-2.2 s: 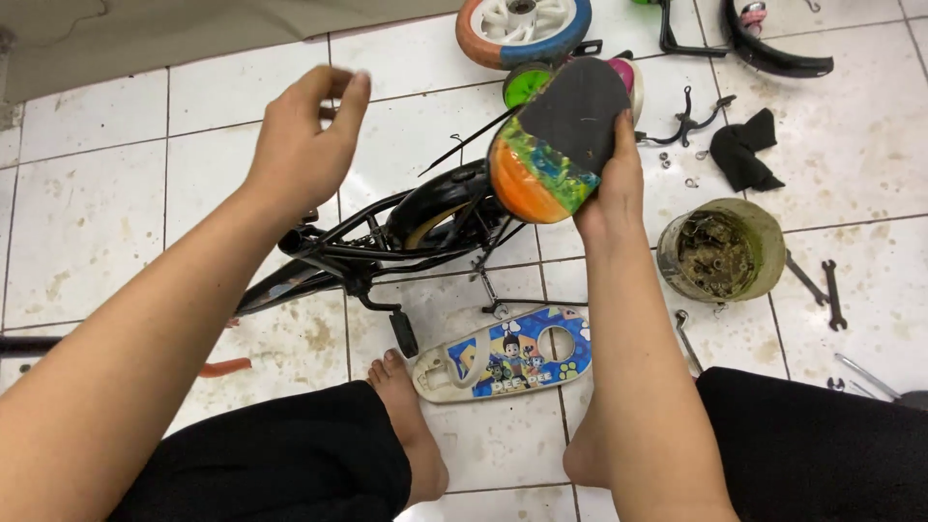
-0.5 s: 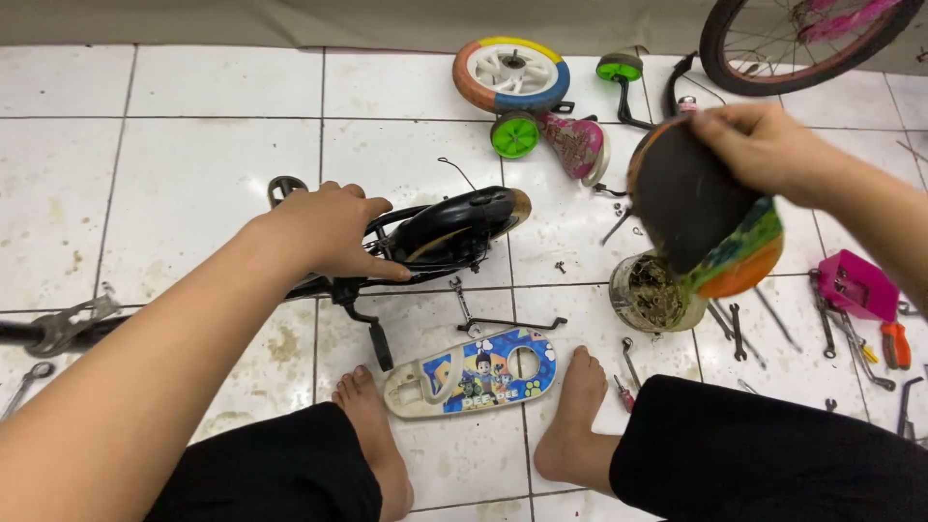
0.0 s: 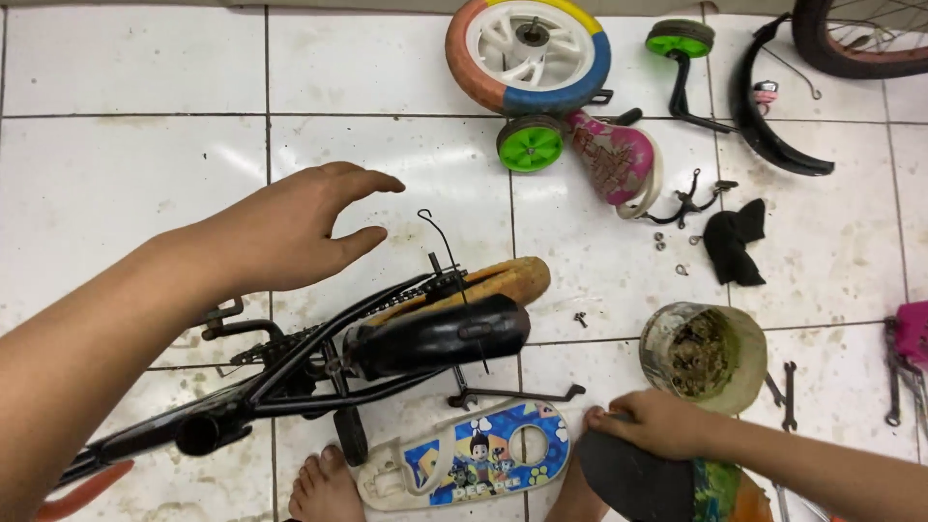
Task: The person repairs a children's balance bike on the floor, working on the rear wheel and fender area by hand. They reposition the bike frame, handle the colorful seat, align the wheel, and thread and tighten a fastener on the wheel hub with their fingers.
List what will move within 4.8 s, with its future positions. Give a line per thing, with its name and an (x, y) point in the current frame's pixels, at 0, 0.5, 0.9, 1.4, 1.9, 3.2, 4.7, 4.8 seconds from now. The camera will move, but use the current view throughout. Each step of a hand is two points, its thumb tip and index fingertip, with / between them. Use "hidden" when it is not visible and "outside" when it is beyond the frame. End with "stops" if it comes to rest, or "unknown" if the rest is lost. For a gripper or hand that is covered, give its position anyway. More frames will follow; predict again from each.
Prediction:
black children's bike with yellow tire: (336, 360) (347, 357) (357, 341) (376, 347) (377, 343) (369, 346) (360, 342) (360, 345)
black, green and orange seat: (670, 481) (643, 476) hidden hidden hidden (650, 457) stops
left hand: (370, 239)/(394, 187) (408, 274)/(421, 202) (420, 304)/(425, 256) (423, 364)/(430, 291) (444, 359)/(430, 314) (425, 372)/(438, 317) (416, 265)/(449, 236) (415, 266)/(452, 224)
right hand: (596, 416)/(623, 437) (641, 462)/(644, 459) (629, 304)/(622, 298) (486, 221)/(449, 196) (477, 238)/(452, 226) (476, 242)/(458, 237) (477, 251)/(451, 246) (488, 244)/(453, 245)

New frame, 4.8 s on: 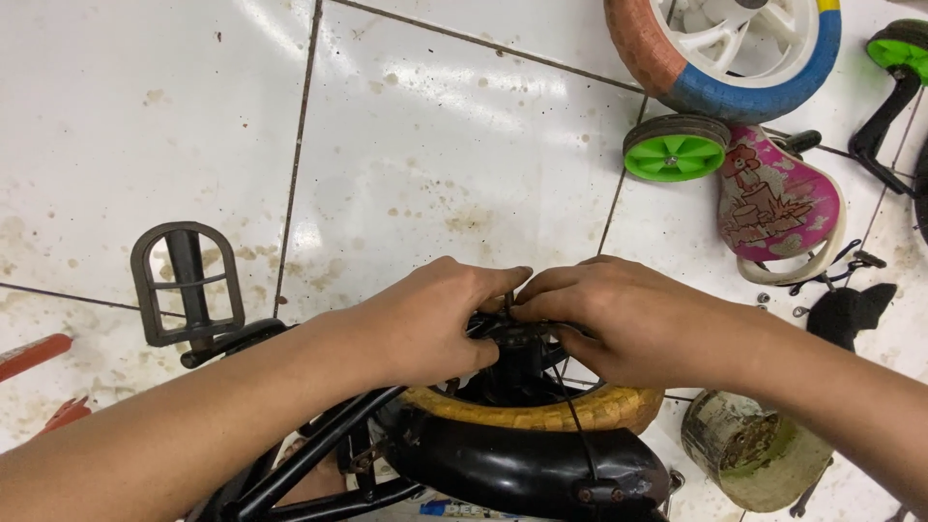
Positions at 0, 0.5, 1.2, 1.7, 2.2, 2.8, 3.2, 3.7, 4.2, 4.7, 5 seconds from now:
black children's bike with yellow tire: (384, 428) (388, 436) (375, 426) (359, 418) (361, 385) (351, 335) (358, 357) (366, 380) (372, 419) (371, 424) (378, 415)
black, green and orange seat: outside outside outside outside outside (647, 517) outside stops
left hand: (476, 350)/(527, 295) (477, 351)/(523, 274) (472, 340)/(515, 303) (473, 343)/(506, 310) (477, 323)/(505, 295) (483, 329)/(500, 290) (483, 319)/(502, 280) (478, 330)/(513, 298) (477, 332)/(513, 303) (482, 334)/(513, 302) (487, 333)/(516, 303)
right hand: (573, 340)/(524, 324) outside/(568, 415) outside/(575, 393) outside/(726, 510) outside/(642, 482) (637, 512)/(643, 463) outside/(671, 484) (589, 484)/(595, 377) (584, 483)/(568, 390) (588, 497)/(577, 402) (578, 497)/(562, 397)

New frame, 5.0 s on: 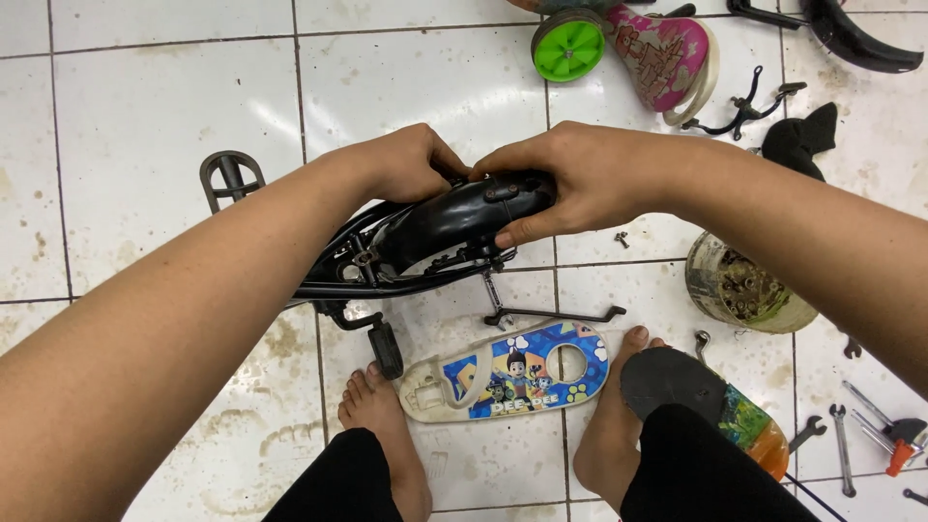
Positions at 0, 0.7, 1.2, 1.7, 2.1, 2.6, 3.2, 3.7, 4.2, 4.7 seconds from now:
black children's bike with yellow tire: (370, 254) (360, 243) (365, 239) (366, 240) (368, 242) (371, 239) (374, 237) (374, 236) (377, 245) (363, 235)
left hand: (440, 194)/(465, 180) (471, 196)/(463, 161) (460, 237)/(452, 185) (459, 236)/(448, 180) (475, 224)/(462, 179) (470, 218)/(455, 169) (473, 217)/(457, 165) (476, 220)/(458, 152) (471, 259)/(444, 128) (434, 135)/(459, 127)
right hand: (509, 245)/(486, 194) (505, 239)/(481, 179) (502, 237)/(474, 174) (504, 236)/(479, 162) (502, 238)/(475, 164) (501, 236)/(474, 162) (499, 231)/(476, 137) (499, 239)/(477, 133) (511, 255)/(479, 141) (517, 251)/(483, 151)

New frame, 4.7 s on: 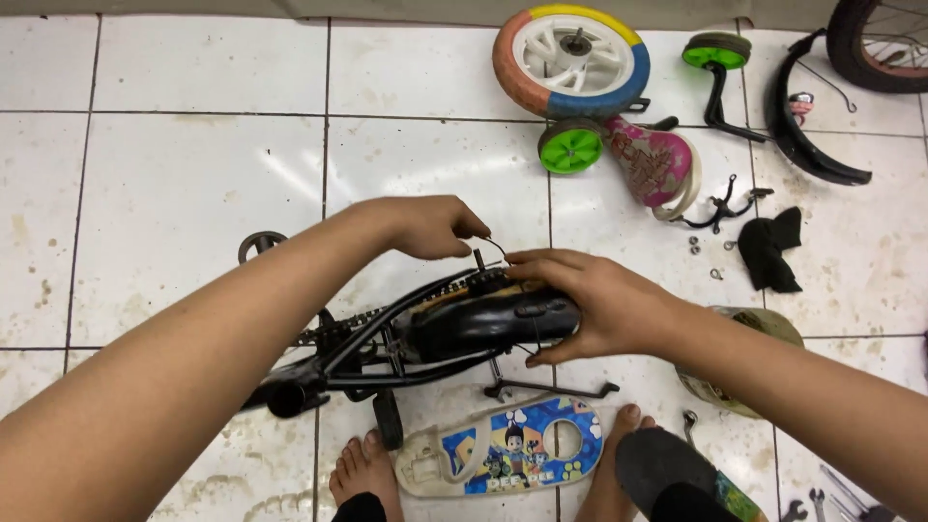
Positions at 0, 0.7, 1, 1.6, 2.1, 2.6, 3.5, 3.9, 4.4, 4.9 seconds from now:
black children's bike with yellow tire: (392, 341) (386, 340) (381, 338) (382, 333) (395, 335) (415, 326) (397, 336) (386, 341) (383, 341) (380, 349)
left hand: (462, 249)/(483, 238) (445, 280)/(465, 253) (443, 281)/(464, 257) (444, 279)/(465, 265) (440, 284)/(459, 274) (452, 286)/(466, 276) (466, 278)/(476, 277) (464, 277)/(470, 273) (459, 275)/(468, 268) (449, 281)/(469, 267)
right hand: (538, 368)/(510, 275) (528, 352)/(501, 268) (523, 352)/(496, 266) (523, 350)/(494, 271) (536, 325)/(512, 272) (543, 316)/(517, 265) (500, 494)/(506, 460) (387, 419)/(399, 395) (345, 445)/(350, 436) (406, 408)/(408, 404)

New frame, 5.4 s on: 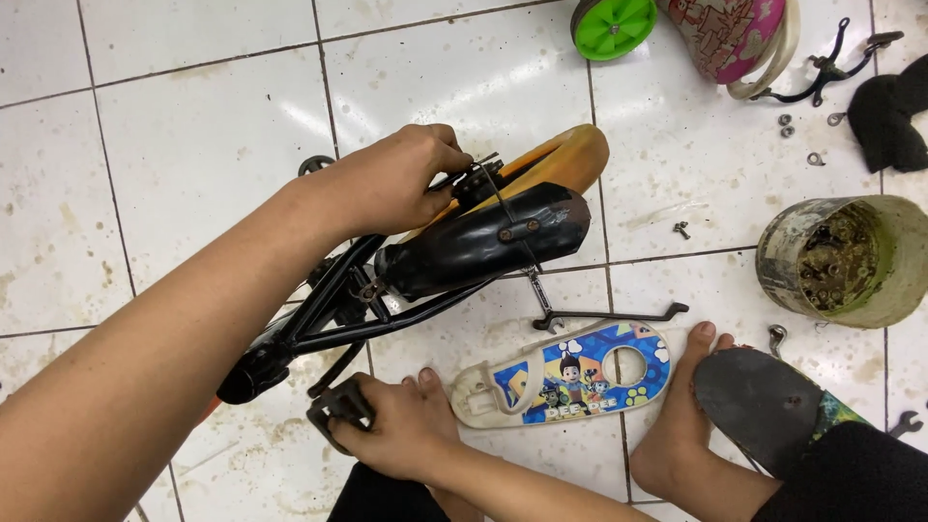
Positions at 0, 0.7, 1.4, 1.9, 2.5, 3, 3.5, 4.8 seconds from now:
black children's bike with yellow tire: (377, 284) (378, 290) (383, 300) (373, 303) (380, 307) (374, 309) (373, 312) (351, 287)
left hand: (438, 199)/(463, 177) (446, 198)/(468, 183) (454, 211)/(478, 192) (450, 217)/(477, 189) (461, 231)/(485, 207) (453, 228)/(485, 212) (453, 235)/(479, 222) (436, 242)/(462, 243)
right hand: (339, 425)/(355, 415) (412, 342)/(419, 345) (331, 434)/(343, 423) (433, 345)/(428, 353) (345, 415)/(353, 410) (408, 346)/(416, 356) (417, 368)/(432, 364) (529, 304)/(505, 230)

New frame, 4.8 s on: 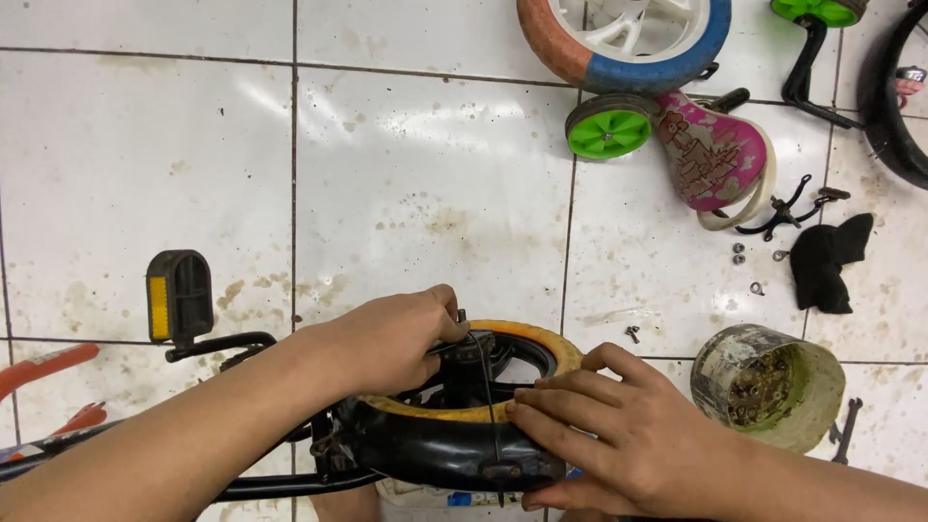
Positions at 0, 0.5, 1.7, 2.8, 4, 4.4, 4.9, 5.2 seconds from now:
black children's bike with yellow tire: (334, 428) (335, 429) (336, 428) (356, 430) (391, 409) (392, 406) (384, 424) (384, 423)
dirty plastic tub of nuts and bolts: (767, 387) (767, 387) (786, 384) (631, 258) (662, 239) stops
small metal axle nut: hidden hidden hidden hidden hidden hidden (507, 304) (486, 314)
left hand: (425, 357)/(451, 355) (419, 361)/(455, 346) (418, 372)/(446, 354) (403, 388)/(434, 364) (401, 388)/(440, 366) (401, 390)/(439, 369) (430, 380)/(468, 353) (441, 369)/(479, 348)
right hand: (533, 500)/(516, 408) (533, 510)/(510, 418) (866, 413)/(864, 390) (687, 276)/(684, 251) (640, 274)/(620, 257) (615, 277)/(614, 267) (522, 310)/(508, 304) (501, 320)/(486, 316)

